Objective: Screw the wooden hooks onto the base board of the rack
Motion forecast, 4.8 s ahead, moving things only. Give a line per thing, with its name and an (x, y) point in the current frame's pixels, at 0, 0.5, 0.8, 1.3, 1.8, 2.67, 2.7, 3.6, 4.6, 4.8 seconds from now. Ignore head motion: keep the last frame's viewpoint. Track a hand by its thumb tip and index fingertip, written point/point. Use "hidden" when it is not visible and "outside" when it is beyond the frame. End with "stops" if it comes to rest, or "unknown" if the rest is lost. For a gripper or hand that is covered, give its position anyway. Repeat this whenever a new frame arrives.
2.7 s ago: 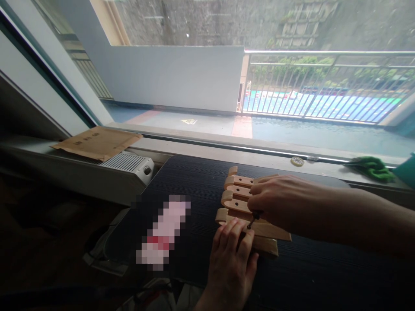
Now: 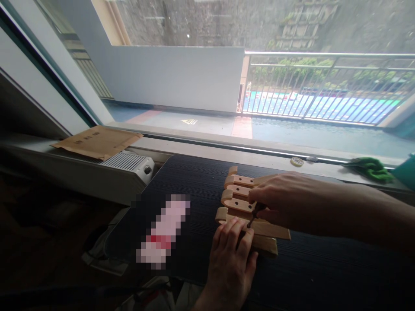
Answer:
right hand: (266, 211)/(261, 218) (266, 210)/(256, 219) (271, 212)/(262, 223) (272, 211)/(262, 222) (267, 210)/(260, 219) (264, 210)/(257, 219) (266, 211)/(259, 220) (275, 212)/(262, 218) (271, 212)/(265, 222) (270, 212)/(267, 222)

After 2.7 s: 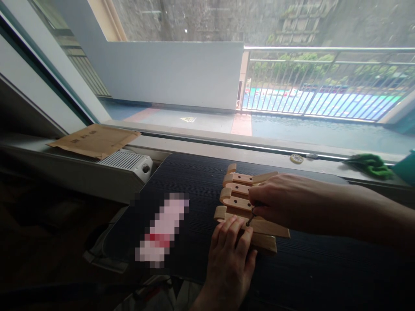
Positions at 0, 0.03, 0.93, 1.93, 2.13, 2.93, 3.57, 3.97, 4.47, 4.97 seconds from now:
right hand: (264, 208)/(256, 217) (265, 209)/(258, 218) (274, 211)/(262, 217) (270, 210)/(264, 220) (269, 210)/(267, 221) (264, 206)/(259, 214) (268, 207)/(256, 212) (275, 211)/(266, 223) (265, 207)/(257, 213) (264, 207)/(254, 213)

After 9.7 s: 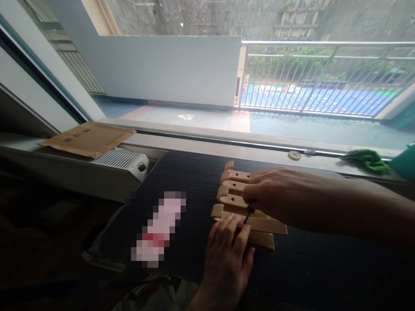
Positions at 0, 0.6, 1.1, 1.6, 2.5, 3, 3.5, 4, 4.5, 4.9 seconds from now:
right hand: (268, 205)/(260, 214) (270, 206)/(262, 217) (265, 206)/(252, 212) (267, 207)/(254, 217) (264, 203)/(258, 213) (266, 209)/(260, 220) (262, 204)/(257, 212) (264, 203)/(260, 214) unknown

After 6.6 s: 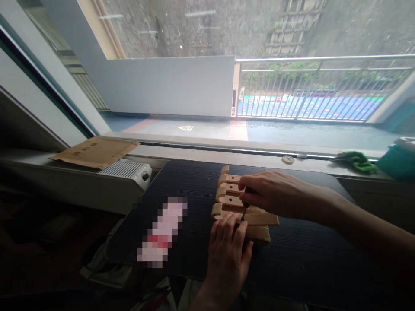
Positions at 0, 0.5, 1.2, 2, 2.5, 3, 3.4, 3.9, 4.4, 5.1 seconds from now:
black-handled screwdriver: (247, 200) (250, 199) (255, 194) (256, 195) (256, 193) (253, 193) (253, 194) (254, 193) (252, 194) (251, 198)
right hand: (240, 192)/(247, 196) (246, 184)/(248, 187) (251, 195)/(252, 198) (253, 194)/(249, 192) (250, 192)/(244, 184) (250, 189)/(244, 182) (253, 191)/(242, 181) (252, 192)/(247, 186) (250, 191)/(252, 193) (257, 192)/(260, 200)

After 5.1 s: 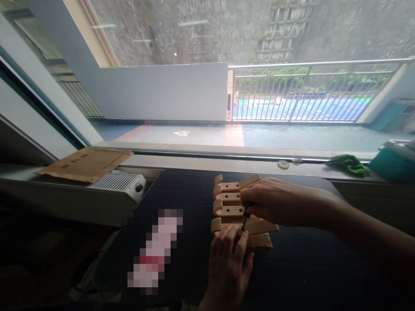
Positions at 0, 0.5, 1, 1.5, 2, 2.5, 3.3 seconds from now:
black-handled screwdriver: (247, 213) (246, 218) (266, 207) (260, 230) (254, 235) (251, 232) (262, 214)
left hand: (247, 251)/(248, 233) (247, 250)/(248, 232) (242, 252)/(247, 235) (237, 262)/(240, 248) (237, 261)/(240, 251) (241, 259)/(241, 249) (246, 252)/(246, 237)
right hand: (253, 208)/(256, 216) (257, 214)/(256, 223) (269, 211)/(263, 215) (270, 247)/(258, 231) (272, 250)/(259, 237) (270, 247)/(258, 234) (269, 221)/(258, 217)

